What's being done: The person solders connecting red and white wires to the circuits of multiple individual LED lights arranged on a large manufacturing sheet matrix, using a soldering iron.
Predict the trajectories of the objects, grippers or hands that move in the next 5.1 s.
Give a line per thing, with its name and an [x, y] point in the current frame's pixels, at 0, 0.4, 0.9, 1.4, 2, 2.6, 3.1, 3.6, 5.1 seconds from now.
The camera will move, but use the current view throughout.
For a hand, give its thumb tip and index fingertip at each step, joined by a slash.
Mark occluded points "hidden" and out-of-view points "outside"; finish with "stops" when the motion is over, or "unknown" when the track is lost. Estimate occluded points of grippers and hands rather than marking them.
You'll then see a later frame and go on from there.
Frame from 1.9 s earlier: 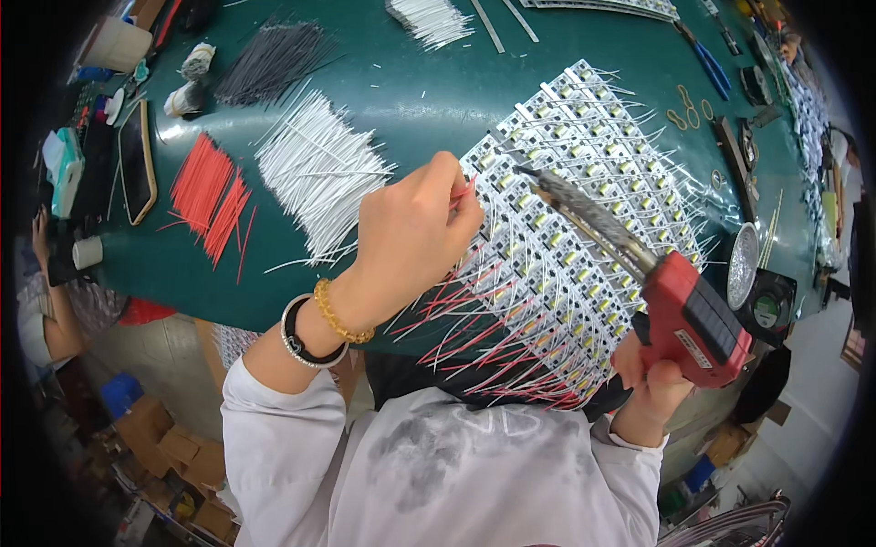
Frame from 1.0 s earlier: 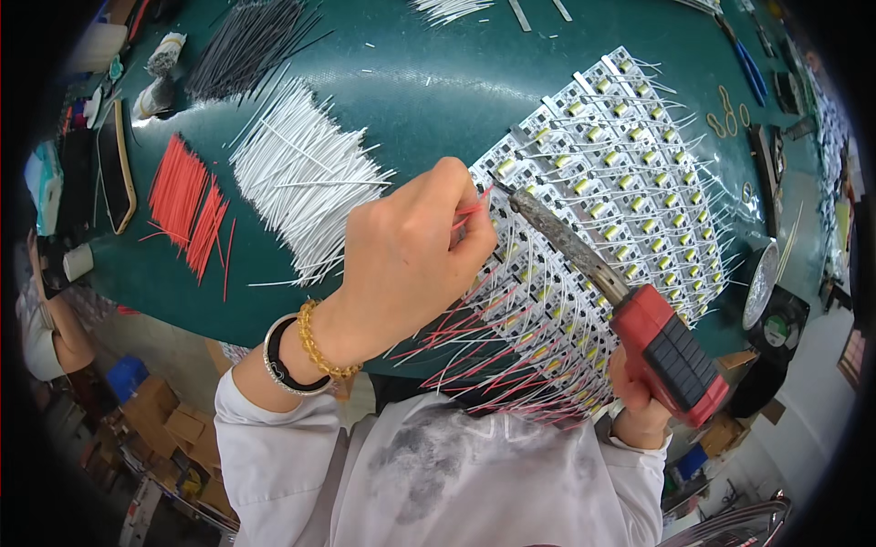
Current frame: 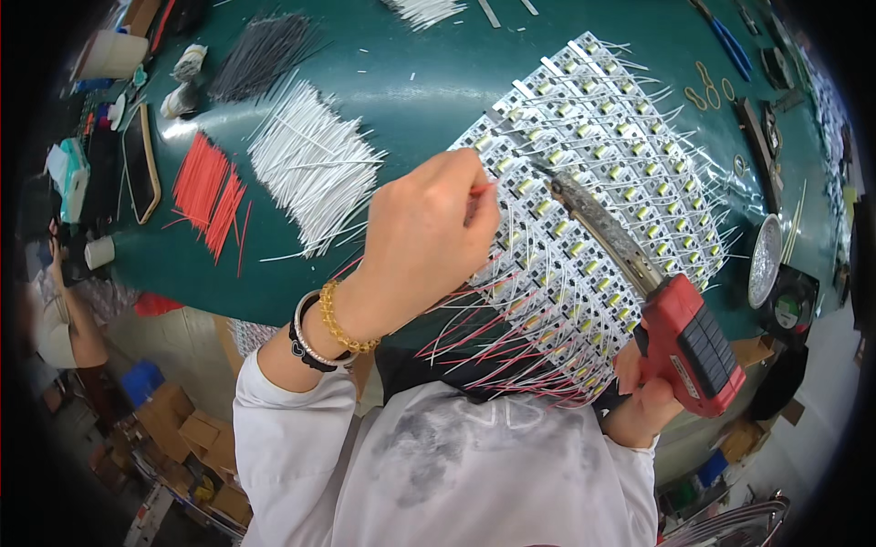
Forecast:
red soldering gun: [671, 304] [648, 293] [658, 298] [670, 305] [671, 313] [657, 306] [674, 314] [685, 338] [673, 337]
small bunch of red wires: [478, 196] [482, 195] [487, 194] [494, 206] [503, 220] [512, 231] [501, 223] hidden hidden
left hand: [491, 190]/[476, 195] [479, 196]/[471, 199] [479, 193]/[473, 198] [478, 193]/[468, 194] [502, 215]/[495, 217] [496, 213]/[494, 214] [504, 217]/[495, 212] [406, 163]/[411, 164] [516, 221]/[514, 232]
right hand: [648, 388]/[648, 319] [624, 349]/[620, 325] [644, 362]/[629, 322] [665, 396]/[651, 333] [665, 397]/[644, 325] [649, 389]/[641, 329] [659, 401]/[655, 325] [673, 414]/[657, 339] [660, 412]/[647, 344]

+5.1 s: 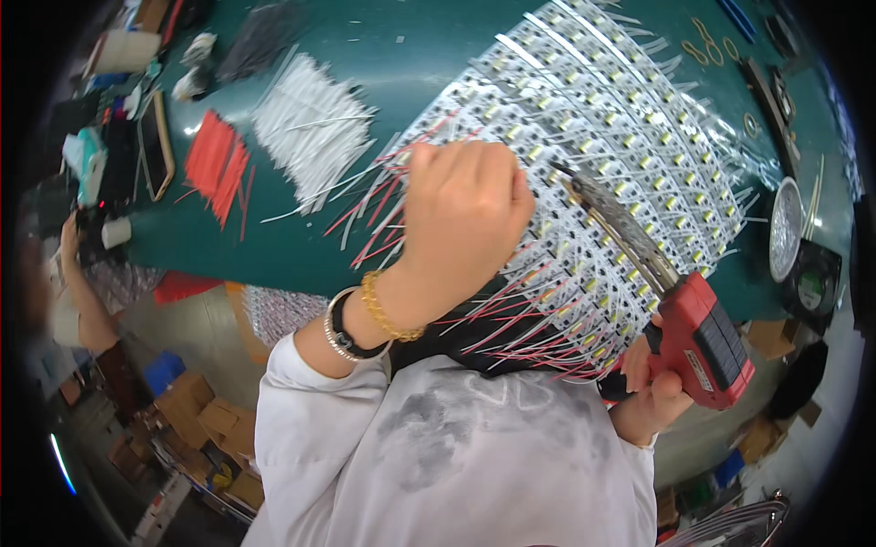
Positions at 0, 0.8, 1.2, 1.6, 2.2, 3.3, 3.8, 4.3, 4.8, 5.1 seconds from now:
red soldering gun: [688, 302] [659, 286] [695, 305] [694, 304] [695, 311] [702, 323] [671, 316] [657, 327] [676, 336] [695, 353]
bunch of red wires: hidden hidden hidden [211, 149] [195, 152] [489, 191] [527, 194] [527, 193] [526, 194] [554, 224]
left hand: [511, 175]/[507, 184] [512, 177]/[505, 184] [417, 149]/[413, 131] [235, 176]/[226, 163] [197, 152]/[192, 154] [511, 188]/[494, 191] [534, 195]/[518, 204] [531, 196]/[518, 204] [533, 194]/[519, 201] [547, 225]/[536, 231]
right hand: [675, 386]/[661, 313] [628, 354]/[641, 315] [667, 382]/[669, 308] [673, 381]/[668, 310] [671, 381]/[667, 316] [673, 394]/[667, 320] [649, 402]/[646, 331] [612, 386]/[627, 369] [633, 382]/[632, 364] [664, 423]/[647, 375]

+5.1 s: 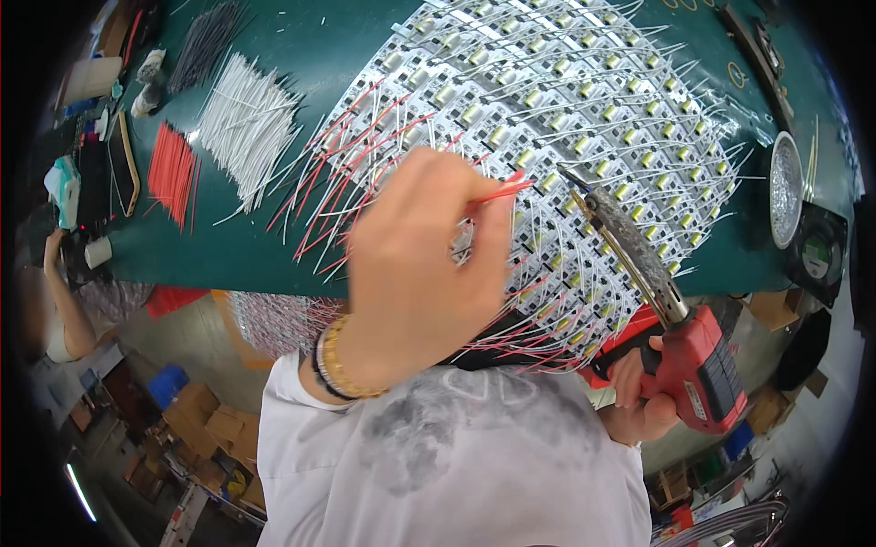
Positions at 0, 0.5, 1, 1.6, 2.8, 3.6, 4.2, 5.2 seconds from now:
red soldering gun: [691, 334] [665, 331] [655, 329] [661, 317] [680, 326] [669, 346] [672, 354] [663, 357]
bunch of red wires: [498, 191] [504, 185] [504, 183] [494, 187] [485, 187] [529, 206] [521, 209] [545, 225]
left hand: [490, 193]/[476, 201] [499, 187]/[484, 201] [494, 189]/[479, 195] [491, 196]/[479, 202] [490, 184]/[476, 192] [527, 203]/[507, 216] [520, 205]/[502, 217] [531, 227]/[526, 236]
right hand: [657, 418]/[638, 360] [629, 376]/[630, 358] [617, 371]/[631, 362] [625, 372]/[621, 332] [652, 403]/[646, 313] [623, 407]/[620, 401] [634, 394]/[631, 397] [621, 404]/[627, 398]

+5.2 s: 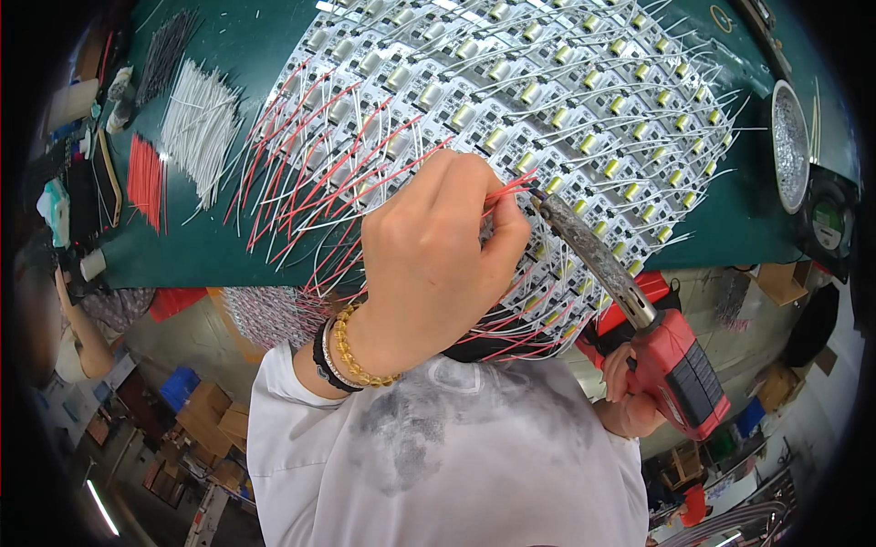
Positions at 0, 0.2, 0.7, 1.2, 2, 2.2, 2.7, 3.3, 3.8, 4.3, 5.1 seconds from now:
red soldering gun: [662, 338] [655, 342] [683, 347] [709, 359] [666, 342] [683, 352] [696, 354] [684, 370] [666, 356] [703, 368] [682, 379]
bunch of red wires: [505, 191] [505, 191] [504, 189] [546, 214] [536, 208] [537, 210] [520, 206] [559, 236] [555, 250] [557, 246] [582, 254]
right hand: [617, 390]/[624, 383] [606, 392]/[623, 394] [639, 425]/[639, 378] [676, 434]/[669, 340] [627, 387]/[634, 388] [642, 402]/[638, 398] [664, 436]/[666, 339] [639, 422]/[641, 394] [630, 416]/[637, 416] [668, 441]/[670, 352] [639, 421]/[636, 419]

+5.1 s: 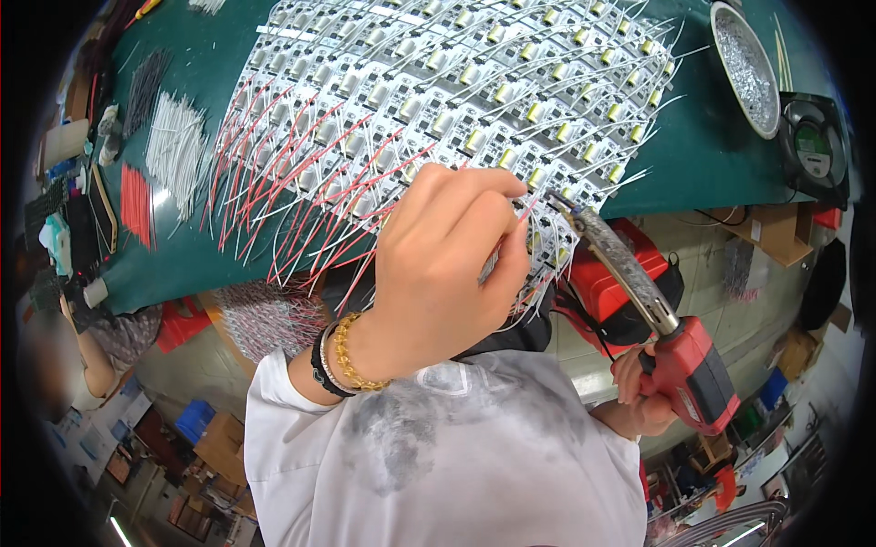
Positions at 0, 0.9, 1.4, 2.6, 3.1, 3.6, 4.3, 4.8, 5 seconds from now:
red soldering gun: [682, 343] [667, 340] [669, 340] [675, 340] [711, 357] [687, 360] [680, 359] [713, 348] [721, 344]
bunch of red wires: [527, 211] [516, 212] [512, 211] [517, 210] [553, 237] hidden hidden hidden hidden
left hand: [504, 227]/[505, 232] [499, 216]/[496, 223] [497, 213]/[495, 224] [499, 214]/[495, 221] [521, 254]/[535, 237] [526, 223]/[523, 241] [535, 222]/[531, 242] [522, 247]/[515, 255] [169, 189]/[163, 191]
right hand: [639, 395]/[637, 395] [631, 388]/[648, 392] [644, 389]/[651, 394] [637, 386]/[645, 388] [681, 432]/[673, 335] [658, 400]/[649, 369] [637, 400]/[647, 399] [674, 424]/[668, 325] [690, 420]/[683, 324]

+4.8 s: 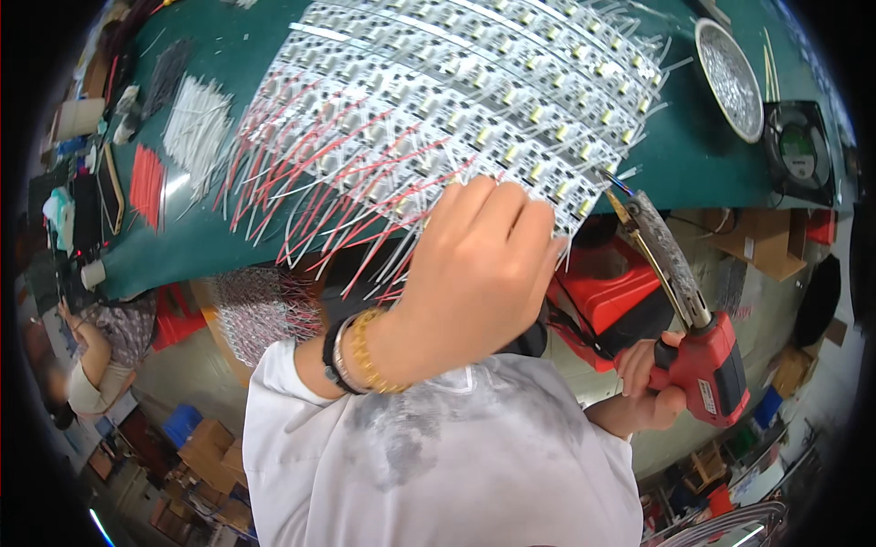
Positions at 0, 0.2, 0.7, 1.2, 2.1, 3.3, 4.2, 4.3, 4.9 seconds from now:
red soldering gun: [708, 338] [715, 335] [718, 328] [719, 321] [704, 345] [675, 369] [724, 282] [735, 273] hidden
single red wire: hidden hidden hidden [152, 182] [590, 289] hidden hidden hidden hidden
left hand: [527, 236]/[521, 241] [192, 163]/[185, 165] [147, 188]/[144, 188] [151, 190]/[148, 181] [542, 283]/[553, 283] unknown
right hand: [674, 413]/[663, 320] [689, 409]/[678, 320] [690, 401]/[679, 313] [692, 385]/[677, 312] [675, 412]/[667, 329] [651, 430]/[649, 358] [677, 333]/[695, 297] [688, 313]/[695, 300] [806, 350]/[839, 221]

